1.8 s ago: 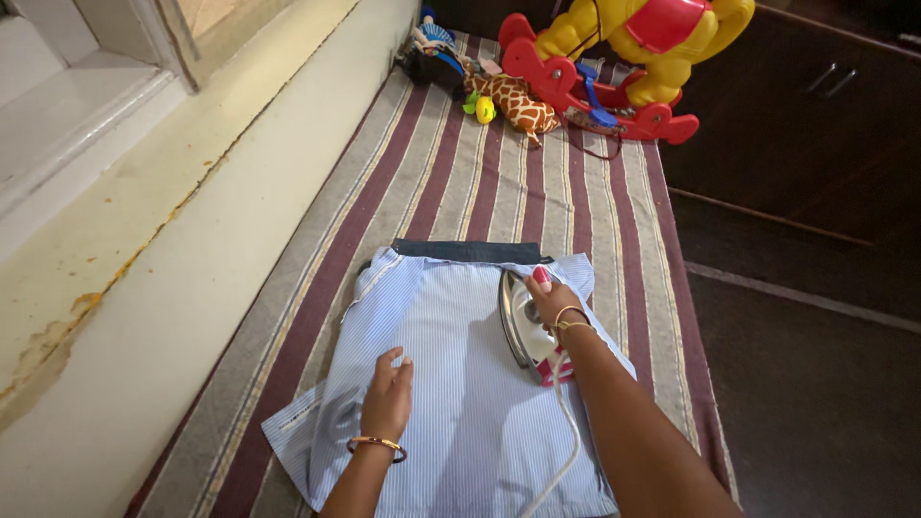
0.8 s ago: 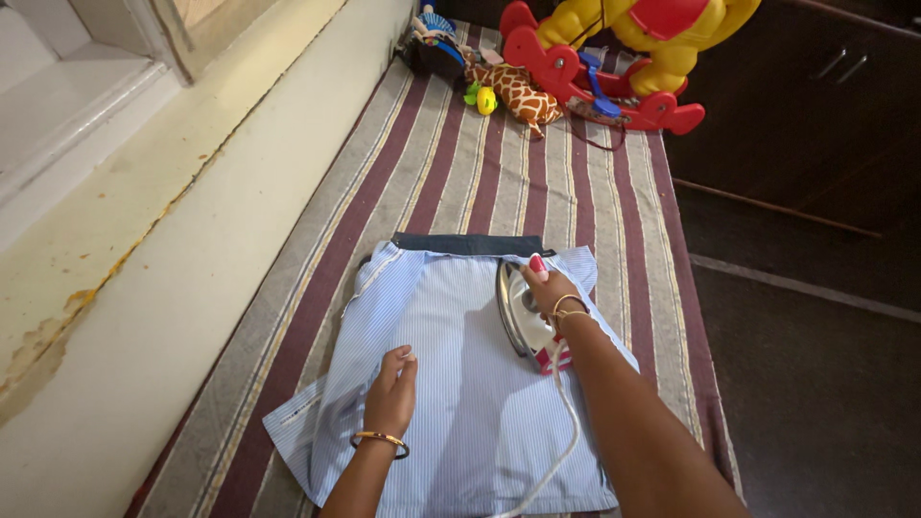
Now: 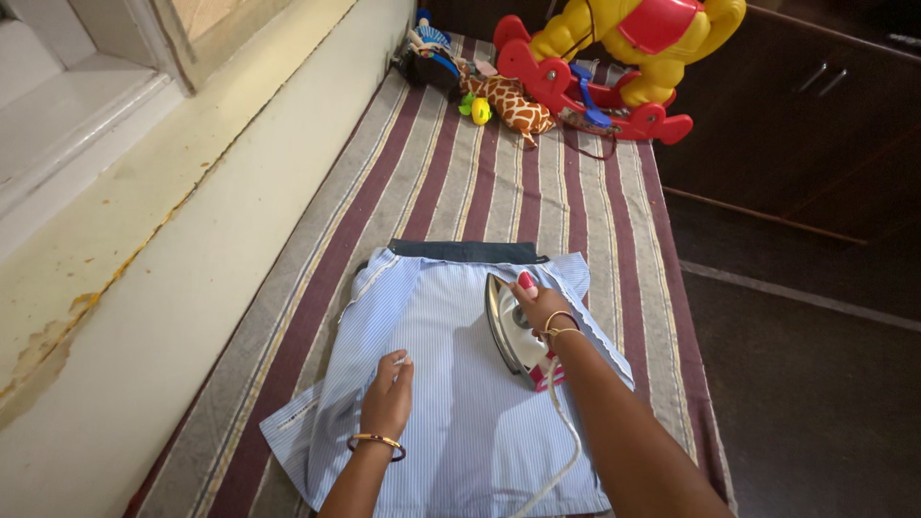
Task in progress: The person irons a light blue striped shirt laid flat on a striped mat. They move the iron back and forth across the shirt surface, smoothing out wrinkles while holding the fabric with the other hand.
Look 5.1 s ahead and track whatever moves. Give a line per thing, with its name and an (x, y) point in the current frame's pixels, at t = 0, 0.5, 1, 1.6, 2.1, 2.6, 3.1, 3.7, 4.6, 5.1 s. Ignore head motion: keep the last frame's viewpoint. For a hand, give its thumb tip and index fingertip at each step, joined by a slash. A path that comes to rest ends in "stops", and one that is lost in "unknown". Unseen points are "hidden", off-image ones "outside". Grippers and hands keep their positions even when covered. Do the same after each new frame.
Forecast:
white and pink clothes iron: (520, 331) (516, 317) (510, 306) (508, 314) (503, 329) (501, 331) (494, 313) (490, 304) (489, 323) (485, 332)
right hand: (511, 283)/(528, 310) (507, 272)/(525, 299) (501, 259)/(518, 287) (498, 270)/(514, 296) (494, 284)/(511, 311) (491, 285)/(508, 310) (486, 269)/(501, 289) (479, 259)/(495, 281) (478, 280)/(491, 308) (475, 288)/(494, 312)

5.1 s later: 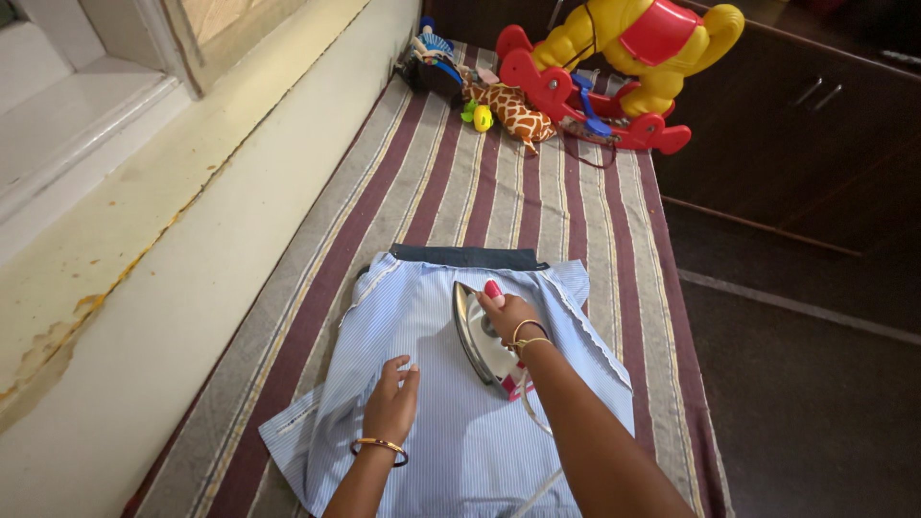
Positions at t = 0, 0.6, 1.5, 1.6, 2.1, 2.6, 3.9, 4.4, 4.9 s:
white and pink clothes iron: (488, 338) (486, 335) (476, 303) (475, 301) (475, 307) (475, 328) (472, 324) (467, 314) (464, 308)
right hand: (478, 294)/(496, 317) (477, 292)/(495, 317) (465, 259)/(480, 284) (464, 258)/(480, 286) (465, 264)/(479, 289) (464, 283)/(485, 307) (460, 281)/(478, 304) (455, 271)/(472, 297) (451, 264)/(470, 285)

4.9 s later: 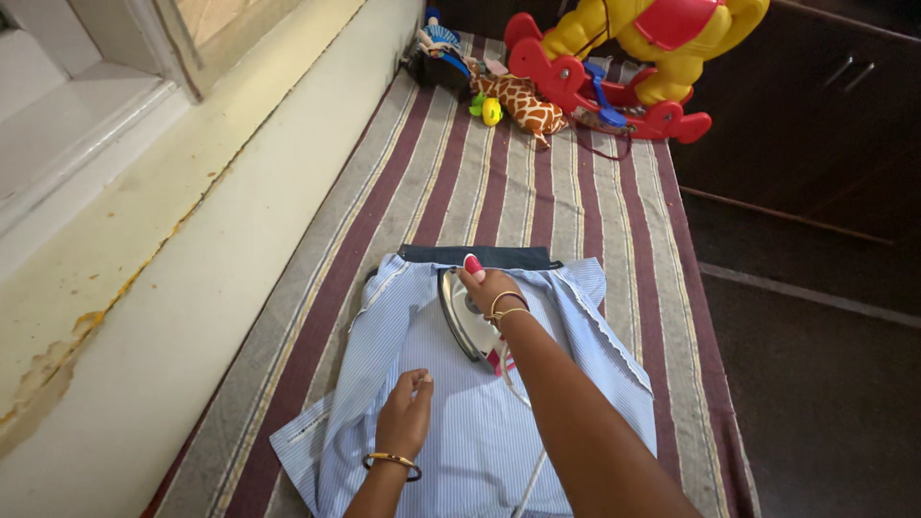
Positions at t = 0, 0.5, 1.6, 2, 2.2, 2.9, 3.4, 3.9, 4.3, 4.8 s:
white and pink clothes iron: (473, 315) (474, 330) (469, 350) (464, 338) (462, 331) (458, 320) (460, 322) (458, 336) (458, 348) (458, 353)
right hand: (459, 270)/(479, 291) (460, 284)/(479, 309) (455, 307)/(474, 327) (450, 292)/(471, 308) (446, 285)/(467, 304) (439, 273)/(460, 296) (441, 277)/(463, 299) (442, 290)/(466, 311) (443, 302)/(465, 326) (441, 306)/(463, 331)

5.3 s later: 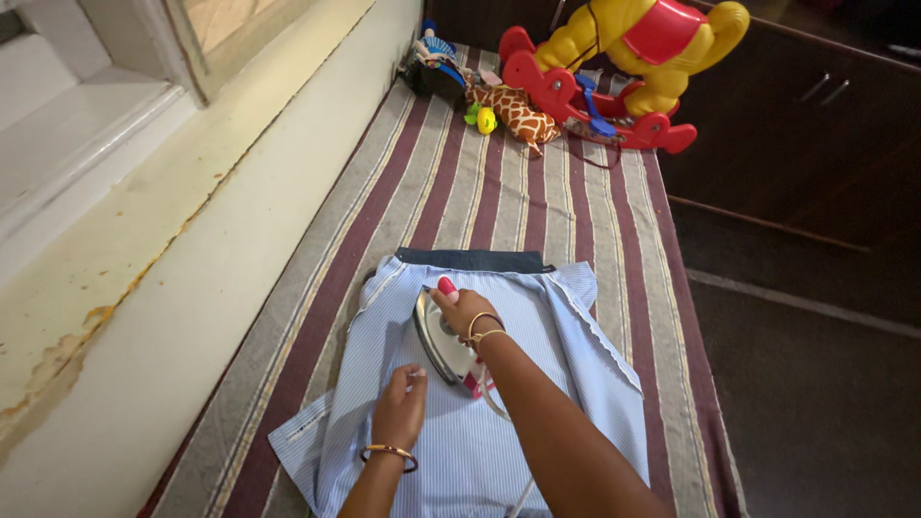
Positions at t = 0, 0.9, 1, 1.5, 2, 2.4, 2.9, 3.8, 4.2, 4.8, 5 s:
white and pink clothes iron: (449, 338) (445, 333) (445, 336) (443, 351) (442, 356) (440, 349) (440, 343) (440, 360) (444, 373) (445, 391) (444, 388)
left hand: (422, 373)/(415, 369) (421, 373)/(414, 367) (420, 373)/(414, 368) (418, 373)/(410, 368) (418, 372)/(411, 368) (420, 374)/(410, 368) (420, 373)/(410, 367) (413, 372)/(390, 357) (406, 367)/(380, 351) (392, 363)/(375, 349) (388, 365)/(377, 354)
right hand: (431, 291)/(451, 320) (425, 284)/(448, 310) (425, 287)/(448, 312) (425, 301)/(446, 328) (425, 307)/(448, 332) (422, 298)/(444, 323) (419, 293)/(441, 317) (421, 312)/(444, 335) (425, 324)/(449, 346) (427, 346)/(451, 365) (427, 341)/(451, 359)

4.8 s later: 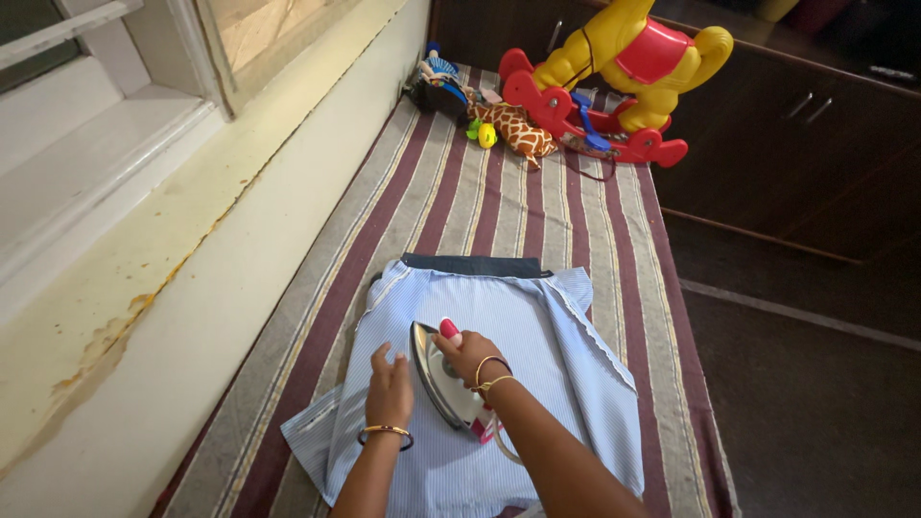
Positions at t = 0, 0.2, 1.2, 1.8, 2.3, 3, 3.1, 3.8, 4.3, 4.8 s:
white and pink clothes iron: (450, 380) (449, 377) (442, 360) (445, 379) (452, 400) (448, 394) (447, 390) (449, 394) (457, 408) (465, 421)
right hand: (433, 336)/(455, 357) (433, 332)/(455, 351) (424, 315)/(446, 336) (429, 337)/(449, 359) (434, 361)/(457, 380) (431, 354)/(451, 374) (429, 351)/(452, 373) (431, 355)/(453, 378) (439, 371)/(464, 393) (447, 385)/(472, 405)

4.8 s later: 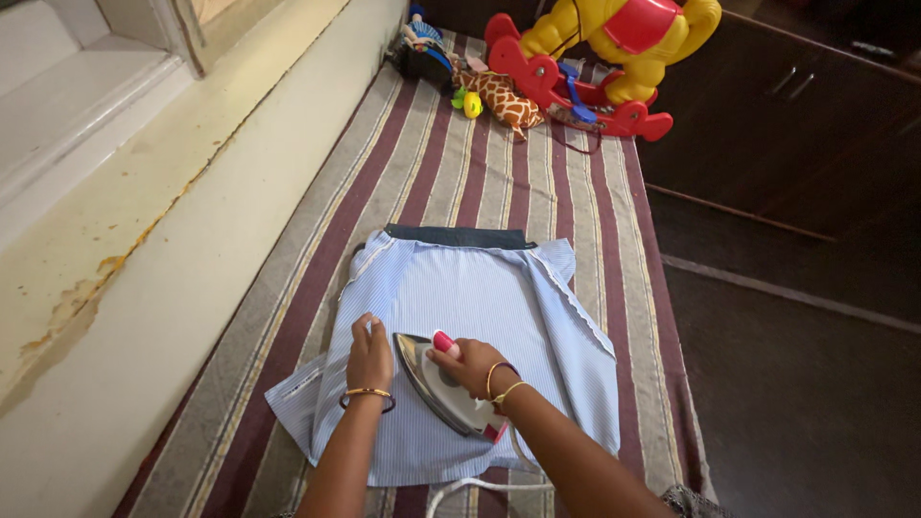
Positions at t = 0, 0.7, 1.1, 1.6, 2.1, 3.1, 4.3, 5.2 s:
white and pink clothes iron: (446, 387) (438, 374) (434, 367) (440, 378) (448, 395) (438, 386) (444, 396) (455, 399)
right hand: (429, 352)/(454, 372) (420, 338)/(442, 359) (415, 334)/(437, 350) (417, 350)/(441, 366) (425, 372)/(447, 385) (413, 365)/(430, 350) (421, 381)/(445, 369) (431, 392)/(455, 380)

